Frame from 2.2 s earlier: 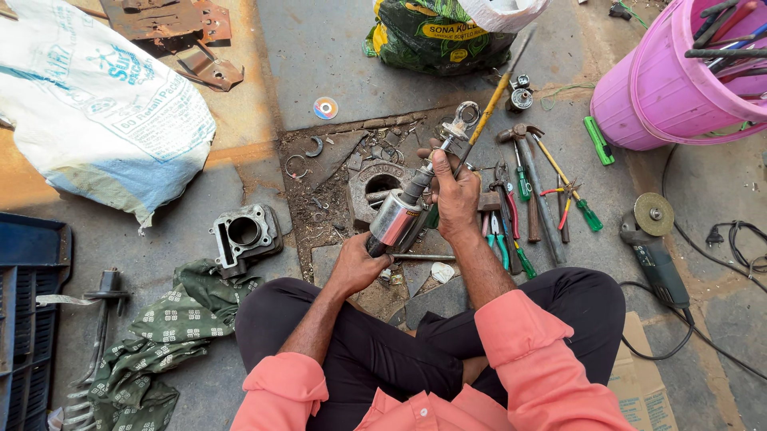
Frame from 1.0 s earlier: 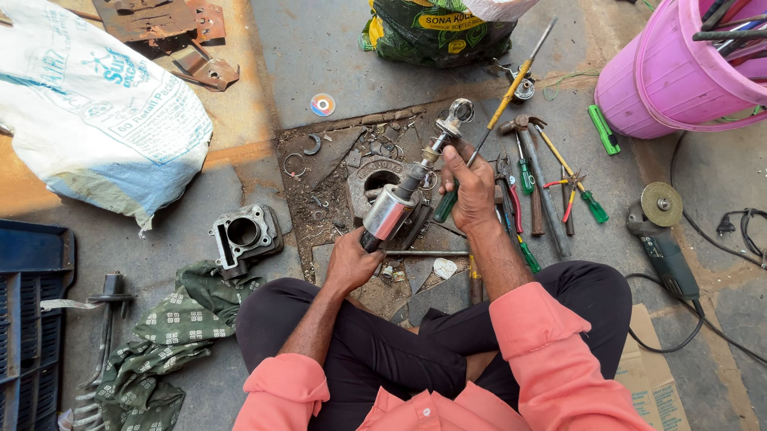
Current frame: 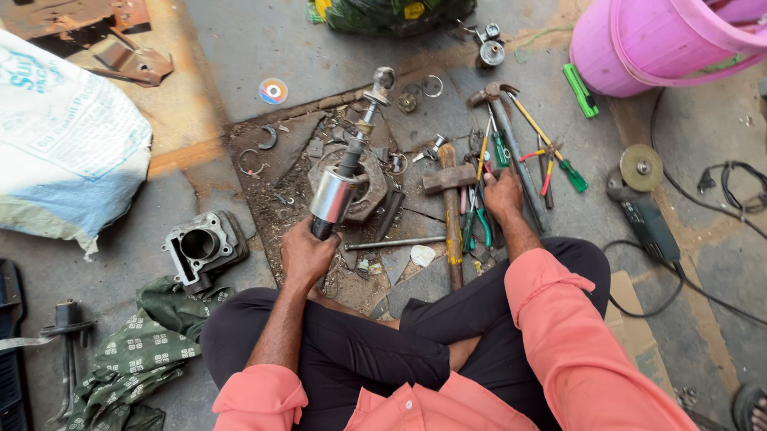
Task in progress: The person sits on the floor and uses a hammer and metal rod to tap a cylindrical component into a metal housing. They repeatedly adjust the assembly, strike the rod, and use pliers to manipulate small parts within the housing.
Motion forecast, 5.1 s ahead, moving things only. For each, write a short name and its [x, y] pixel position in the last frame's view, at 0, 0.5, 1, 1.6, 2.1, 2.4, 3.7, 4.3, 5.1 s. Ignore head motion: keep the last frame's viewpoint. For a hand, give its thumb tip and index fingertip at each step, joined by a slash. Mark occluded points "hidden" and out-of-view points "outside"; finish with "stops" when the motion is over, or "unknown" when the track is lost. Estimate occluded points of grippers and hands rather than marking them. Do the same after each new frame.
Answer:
shock absorber with chrome cylinder: [348, 165] [359, 171] [372, 164] [383, 165] [385, 166] [386, 167] [388, 167] [391, 172] [395, 175]
pliers with pink and red handles: [490, 177] [498, 173] [486, 181] [431, 191] [431, 191] [432, 190] [444, 192] [447, 194] [455, 207]
left hand: [337, 236]/[325, 222] [343, 239]/[335, 221] [357, 234]/[344, 221] [360, 234]/[347, 221] [363, 236]/[350, 228] [364, 235]/[348, 231] [364, 236]/[347, 223] [363, 242]/[345, 230] [354, 243]/[340, 231]
right hand: [486, 173]/[499, 171] [493, 172]/[494, 184] [479, 216]/[476, 174] [437, 222]/[442, 203] [434, 217]/[440, 201] [433, 213]/[439, 199] [449, 217]/[436, 189] [450, 211]/[438, 184] [452, 210]/[446, 202]

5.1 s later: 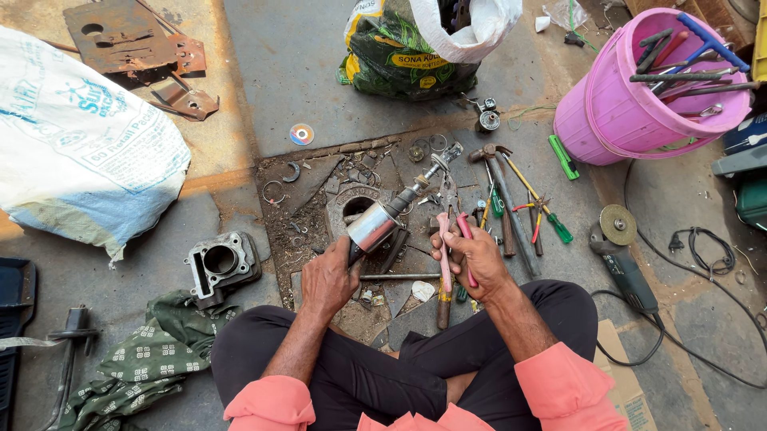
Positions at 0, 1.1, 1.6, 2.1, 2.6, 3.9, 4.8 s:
shock absorber with chrome cylinder: [399, 204] [370, 224] [387, 212] [411, 212] [421, 214] [395, 220] [350, 254]
pliers with pink and red handles: [453, 227] [416, 266] [426, 267] [449, 268] [451, 272] [443, 284] [423, 247]
left hand: [358, 262]/[347, 250] [353, 257]/[322, 208] [394, 220]/[388, 196] [415, 225]/[410, 200] [425, 232]/[415, 209] [390, 212]/[403, 227] [342, 240]/[377, 238]
right hand: [449, 234]/[443, 228] [414, 283]/[408, 273] [421, 284]/[417, 269] [442, 282]/[433, 269] [445, 282]/[432, 267] [444, 307]/[431, 285] [436, 265]/[403, 232]

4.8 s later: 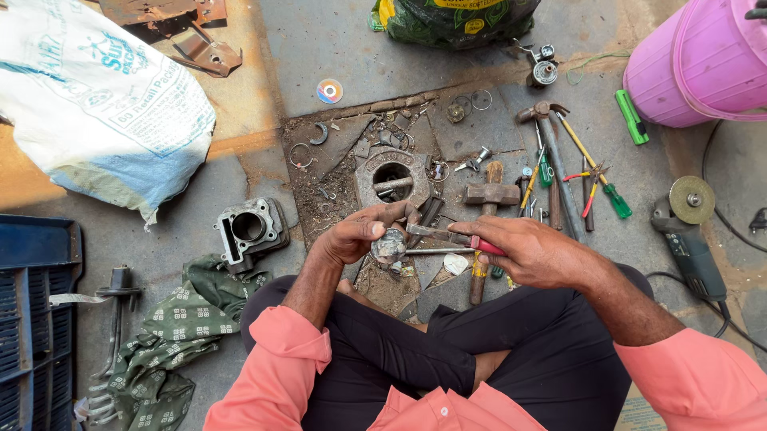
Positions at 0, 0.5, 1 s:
shock absorber with chrome cylinder: [387, 245] [386, 240] [386, 224]
pliers with pink and red handles: [470, 241] [462, 237] [457, 249]
left hand: [379, 232]/[417, 226] [377, 222]/[421, 219] [367, 185]/[396, 205]
right hand: [484, 262]/[448, 223] [474, 254]/[443, 224] [451, 274]/[454, 264]

